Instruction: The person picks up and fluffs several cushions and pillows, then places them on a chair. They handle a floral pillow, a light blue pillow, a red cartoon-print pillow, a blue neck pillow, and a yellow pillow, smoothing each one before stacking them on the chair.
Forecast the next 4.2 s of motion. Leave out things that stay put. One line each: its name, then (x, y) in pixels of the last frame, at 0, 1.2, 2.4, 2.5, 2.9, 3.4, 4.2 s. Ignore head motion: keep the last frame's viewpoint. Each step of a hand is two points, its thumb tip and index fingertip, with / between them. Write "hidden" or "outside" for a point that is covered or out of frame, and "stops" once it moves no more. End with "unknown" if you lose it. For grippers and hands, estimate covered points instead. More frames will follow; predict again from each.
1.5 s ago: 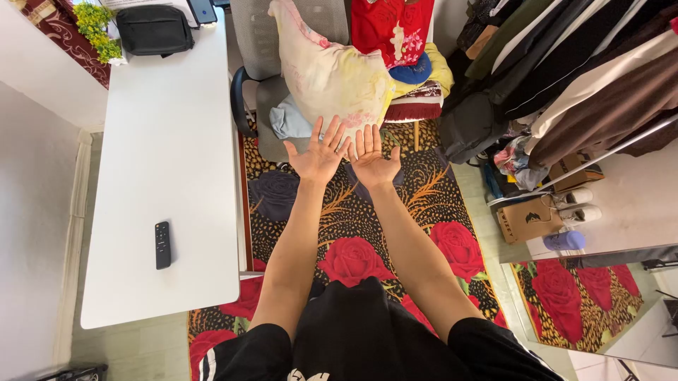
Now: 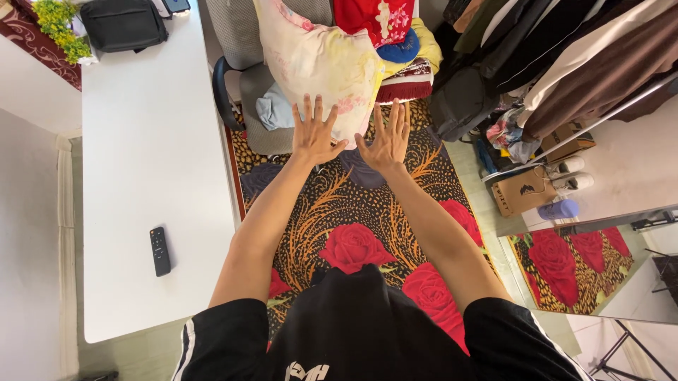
floral pillow: (321, 66) (294, 47) (266, 41) (273, 24) outside outside outside
left hand: (344, 143)/(333, 105) (293, 72)/(290, 77) (249, 63)/(255, 51) (239, 49)/(246, 33) (224, 9)/(236, 8) (227, 24)/(244, 26) outside
right hand: (358, 136)/(379, 102) (308, 79)/(326, 45) (315, 60)/(320, 64) (326, 53)/(326, 51) (252, 22)/(256, 10) (290, 26)/(286, 14) outside

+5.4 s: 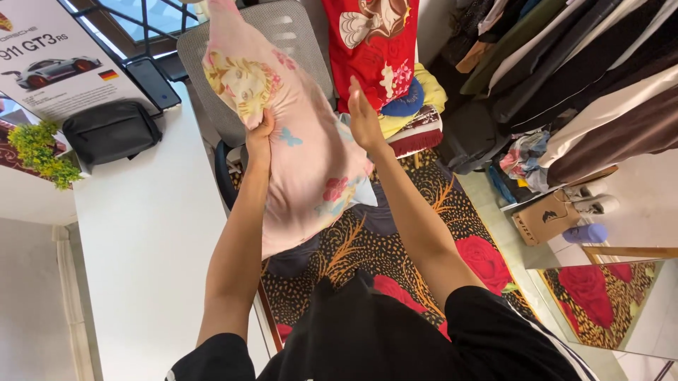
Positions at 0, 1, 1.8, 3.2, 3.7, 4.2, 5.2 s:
floral pillow: (297, 138) (304, 138) (327, 202) (296, 127) (297, 121) (311, 128) (282, 148)
left hand: (269, 109)/(269, 103) (281, 111)/(232, 110) (318, 145)/(319, 150) (263, 122)/(263, 109) (260, 130)/(264, 121) (233, 134)/(260, 127) (260, 119)/(276, 108)
right hand: (355, 94)/(357, 79) (348, 146)/(341, 132) (346, 193)/(347, 194) (359, 145)/(371, 122) (349, 183)/(348, 172) (367, 153)/(351, 140) (347, 141)/(344, 118)

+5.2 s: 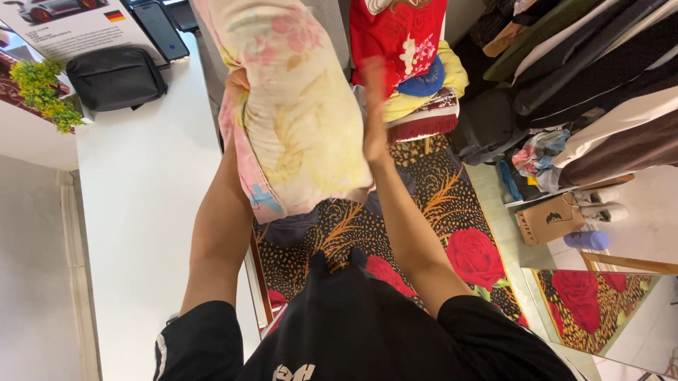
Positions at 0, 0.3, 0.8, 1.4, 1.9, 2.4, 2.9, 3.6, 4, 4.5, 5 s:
floral pillow: (297, 111) (279, 114) (227, 131) (172, 201) (143, 202) (130, 201) (147, 191) (127, 196) (151, 202) stops
light blue pillow: (342, 123) (342, 123) (342, 123) (342, 123) (342, 123) (342, 123) (342, 123) (320, 135) (323, 136) (357, 175) (360, 143)
left hand: (276, 77)/(294, 68) (260, 93)/(276, 83) (135, 153)/(145, 140) (115, 293)/(110, 293) (122, 254)/(94, 261) (224, 174)/(199, 162) (277, 160)/(267, 147) (214, 150)/(203, 134) (287, 147)/(271, 138) (296, 157)/(306, 174) (331, 143)/(335, 147)
right hand: (365, 112)/(364, 88) (335, 161)/(332, 164) (321, 113)/(304, 117) (211, 116)/(215, 95) (194, 144)/(185, 119) (223, 159)/(217, 139) (330, 138)/(354, 120) (344, 137)/(353, 132) (351, 133)/(358, 133) (414, 149)/(400, 139) (433, 157)/(447, 152)

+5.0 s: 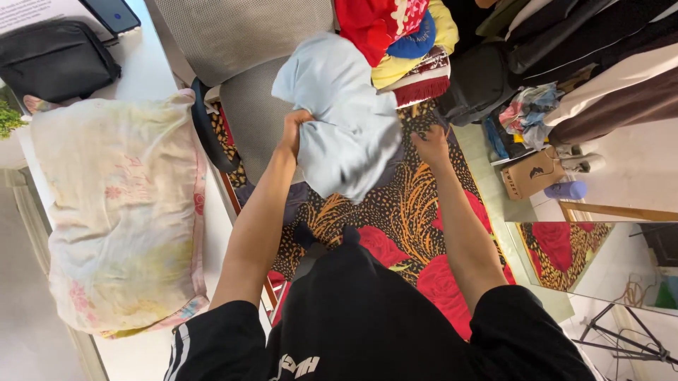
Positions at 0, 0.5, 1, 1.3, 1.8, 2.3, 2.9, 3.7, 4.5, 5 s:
light blue pillow: (339, 116) (309, 89) (277, 58) (237, 63) (228, 78) (239, 97) (247, 131) (300, 82) (323, 107) (312, 92)
left hand: (308, 119)/(313, 123) (283, 80)/(284, 84) (243, 56)/(236, 63) (197, 43)/(191, 54) (198, 60)/(198, 65) (203, 79)/(213, 78) (217, 69)/(227, 71) (245, 93)/(180, 63) (308, 82)/(312, 68) (267, 67)/(304, 64)
right hand: (416, 126)/(430, 119) (329, 99)/(332, 80) (297, 107)/(302, 77) (335, 50)/(341, 14) (286, 65)/(291, 39) (287, 92)/(281, 75) (289, 114)/(276, 97) (336, 57)/(310, 50) (303, 77)/(301, 46) (365, 80)/(384, 38)

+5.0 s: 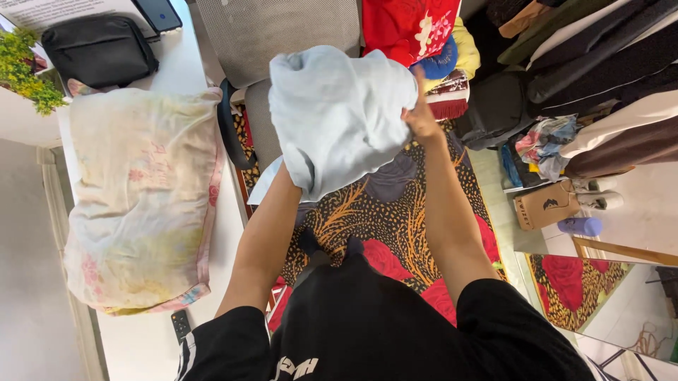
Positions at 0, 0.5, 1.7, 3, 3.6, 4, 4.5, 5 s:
light blue pillow: (337, 116) (327, 145) (330, 130) (332, 112) (308, 107) (314, 119) (315, 122) (306, 111)
left hand: (297, 88)/(330, 88) (248, 114)/(233, 95) (303, 89)/(306, 85) (261, 111)/(279, 110) (250, 106)/(261, 102) (268, 120)/(261, 127) (282, 124)/(261, 127) (267, 121)/(259, 119)
right hand: (389, 110)/(411, 72) (357, 118)/(350, 118) (383, 158)/(392, 84) (400, 63)/(385, 68) (382, 77)/(364, 80) (366, 86)/(360, 96) (343, 100)/(362, 95) (344, 87)/(347, 85)

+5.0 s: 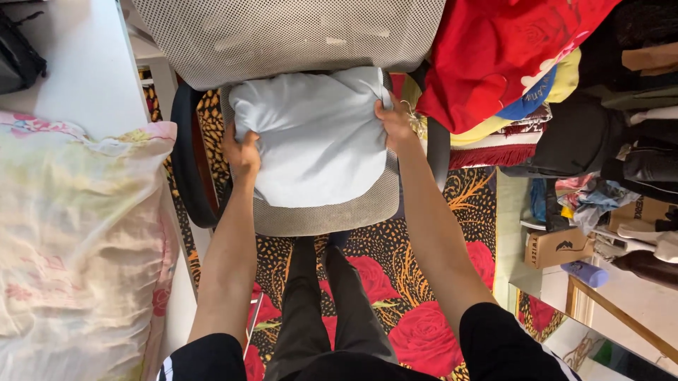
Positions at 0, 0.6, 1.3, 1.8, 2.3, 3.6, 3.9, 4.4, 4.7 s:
floral pillow: (74, 259) (74, 259) (74, 259) (74, 259) (74, 259) (74, 259) (13, 248) (85, 216) (103, 210)
left hand: (254, 133)/(242, 123) (257, 167)/(252, 164) (311, 161)/(294, 135) (311, 128)/(301, 101) (289, 139)/(262, 114) (270, 196)/(252, 175) (128, 206)/(89, 199) (49, 281)/(16, 341) (72, 283)/(35, 334)
right hand: (375, 103)/(378, 94) (369, 148)/(374, 150) (342, 151)/(357, 123) (315, 128)/(318, 98) (347, 128)/(362, 101) (281, 183)/(291, 155) (123, 193)/(99, 159) (108, 163)/(103, 88) (136, 156)/(140, 102)

